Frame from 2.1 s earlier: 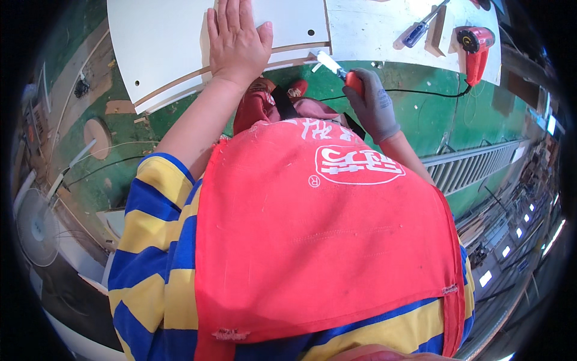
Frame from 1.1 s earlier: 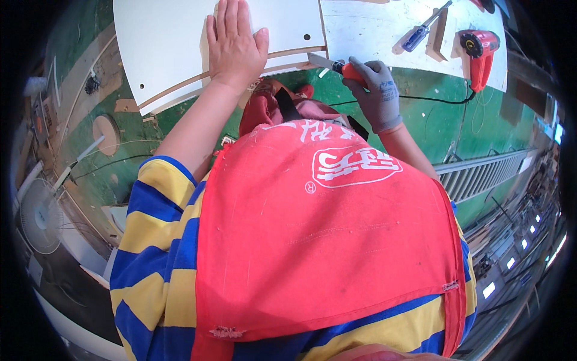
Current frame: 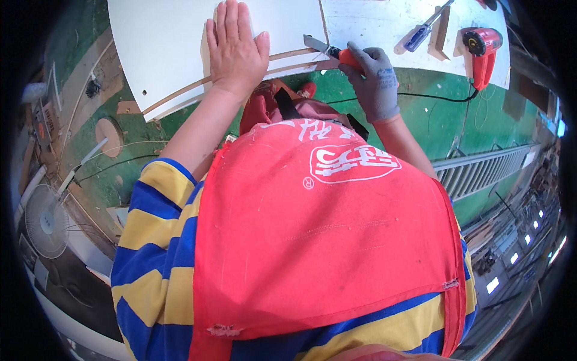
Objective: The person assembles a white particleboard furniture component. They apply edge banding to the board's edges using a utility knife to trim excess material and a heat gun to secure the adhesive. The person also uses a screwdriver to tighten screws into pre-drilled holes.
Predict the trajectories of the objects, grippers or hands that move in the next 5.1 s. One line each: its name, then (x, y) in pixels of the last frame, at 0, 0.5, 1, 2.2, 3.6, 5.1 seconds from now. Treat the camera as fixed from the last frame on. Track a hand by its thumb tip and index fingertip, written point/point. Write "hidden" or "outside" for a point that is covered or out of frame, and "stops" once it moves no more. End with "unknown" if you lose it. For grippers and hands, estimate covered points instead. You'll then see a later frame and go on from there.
orange utility knife: (337, 53) (340, 57) (340, 48) outside (373, 102) (356, 101)
white notched particleboard panel: (212, 41) (212, 33) (212, 37) (215, 36) (221, 35) (273, 10)
left hand: (267, 34)/(246, 3) (296, 73)/(296, 51) (301, 63)/(299, 54) (300, 60)/(301, 54) (235, 29)/(241, 7) (286, 8)/outside
right hand: (343, 68)/(350, 46) (348, 73)/(353, 51) (347, 61)/(354, 41) (339, 9)/outside (373, 109)/(367, 99) (357, 108)/(353, 97)

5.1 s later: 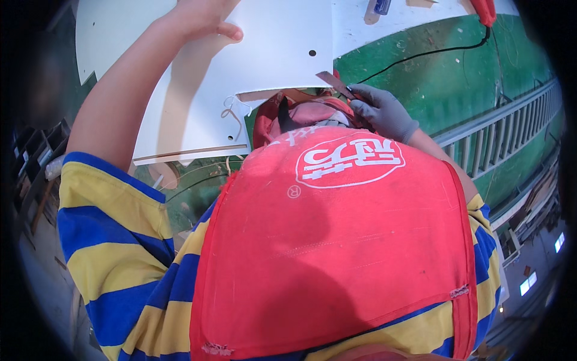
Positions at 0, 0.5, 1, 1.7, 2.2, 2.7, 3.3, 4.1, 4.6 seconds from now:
orange utility knife: (350, 93) (342, 108) (336, 106) (327, 104) (301, 102) (292, 106) (330, 91) (349, 21) (349, 21)
white notched particleboard panel: (221, 50) (214, 65) (214, 63) (215, 60) (212, 64) (230, 72) (246, 58) (227, 59) (227, 59)
curled white edge banding trimmings: (231, 114) (231, 114) (231, 114) (231, 114) (231, 114) (231, 114) (231, 114) (259, 122) hidden
left hand: (231, 41)/outside (235, 54)/outside unknown
right hand: (352, 102)/(347, 89) (348, 116)/(343, 104) (343, 115)/(338, 107) (329, 117)/(326, 107) (305, 114)/(304, 102) (299, 117)/(298, 107) (328, 104)/(328, 90) (305, 110)/(294, 68) (421, 84)/(419, 78)

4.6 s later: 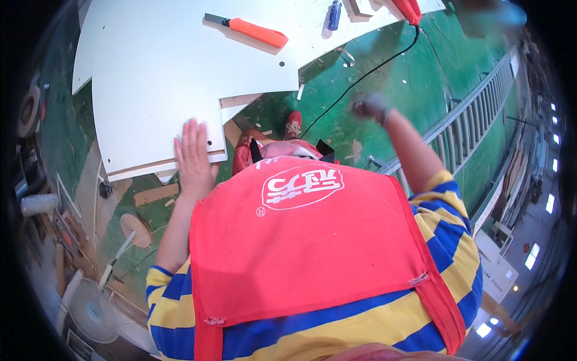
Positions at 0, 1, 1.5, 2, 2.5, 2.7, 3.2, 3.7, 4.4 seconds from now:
white notched particleboard panel: (171, 63) (171, 63) (172, 101) (170, 99) (174, 103) (170, 109) (170, 102) (162, 101) (163, 102)
long blue-handled screwdriver: (335, 9) (261, 108) (236, 89) (231, 114) (239, 117) (243, 130) (243, 113) (233, 119) (238, 106)
left hand: (219, 159)/(206, 125) (218, 135)/(183, 104) (181, 73)/(168, 59) (176, 85)/(173, 68) (192, 77)/(187, 60) (205, 83)/(193, 64) (213, 113)/(202, 86) (195, 99)/(192, 86) (175, 100)/(165, 87)
right hand: (359, 101)/(355, 97) (299, 121)/(294, 111) (269, 92)/(275, 87) (262, 121)/(272, 117) (267, 134)/(277, 132) (281, 141)/(287, 142) (267, 107)/(269, 98) (262, 123)/(272, 118) (273, 100)/(284, 94)

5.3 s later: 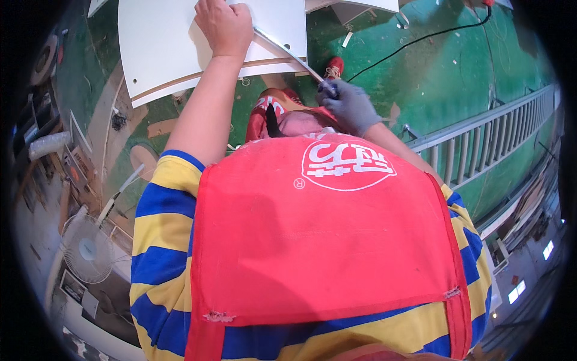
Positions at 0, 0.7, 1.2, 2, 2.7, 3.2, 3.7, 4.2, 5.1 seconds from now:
white notched particleboard panel: (207, 23) (209, 17) (214, 37) stops
long blue-handled screwdriver: (299, 61) (334, 53) (363, 36) (294, 66) (290, 65) (291, 61) (289, 57) stops
left hand: (234, 5)/outside (237, 31)/(241, 33) (296, 61)/(309, 66) (286, 52)/(296, 59) (287, 48)/(293, 57) (286, 46)/(293, 54) (279, 42)/(288, 50) (281, 43)/(292, 51) (286, 58)/(301, 60)
right hand: (321, 92)/(328, 91) (320, 91)/(321, 88) (348, 65)/(347, 62) (324, 82)/(329, 77) (321, 76)/(328, 72) (319, 73)/(325, 68) (317, 66)/(324, 60) (319, 69)/(326, 63) (314, 74)/(318, 71)

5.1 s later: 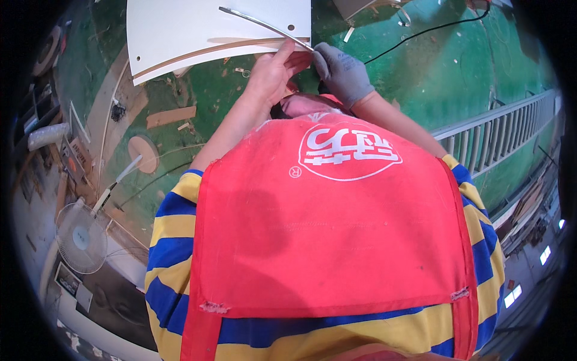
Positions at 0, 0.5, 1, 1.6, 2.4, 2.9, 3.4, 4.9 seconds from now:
white notched particleboard panel: (216, 20) outside outside outside outside outside outside outside
long blue-handled screwdriver: (290, 36) outside (396, 10) outside (406, 15) (417, 26) (407, 24) (399, 22)
left hand: (288, 39)/(302, 43) (285, 44)/(300, 48) (338, 25)/(328, 22) outside outside/(415, 2) outside outside outside
right hand: (315, 55)/(319, 53) (357, 10)/(359, 14) (395, 28)/(394, 26) (380, 20)/(381, 18) (410, 36)/(413, 34) (406, 50)/(405, 49) (396, 46)/(393, 48) (394, 37)/(392, 39)

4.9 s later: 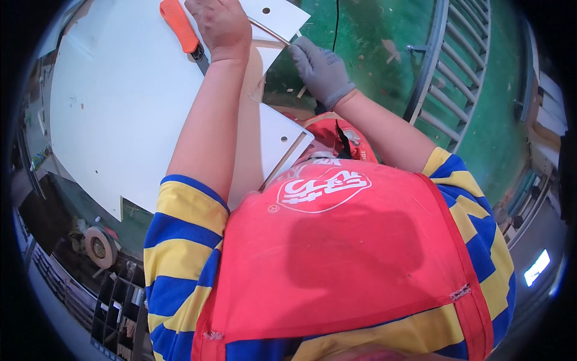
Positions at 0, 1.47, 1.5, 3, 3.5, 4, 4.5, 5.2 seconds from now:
white notched particleboard panel: (149, 99) (146, 99) (147, 99) (152, 143) (150, 142) (168, 119) (192, 132) (216, 143)
long blue-handled screwdriver: (273, 34) (282, 12) (285, 11) (238, 89) (234, 87) outside outside hidden
small flat scraper piece: hidden hidden hidden hidden hidden hidden (155, 78) (267, 89)
left hand: (219, 3)/outside outside outside (193, 74)/(180, 54) (186, 77)/(171, 60) (283, 108)/(261, 76) (281, 176)/(253, 161) (270, 167)/(253, 148)
right hand: (289, 51)/(293, 50) (317, 17)/(324, 15) (319, 19)/(326, 17) (270, 94)/(277, 90) (260, 87)/(270, 81) outside (164, 64)/(158, 60) (279, 83)/(263, 78)

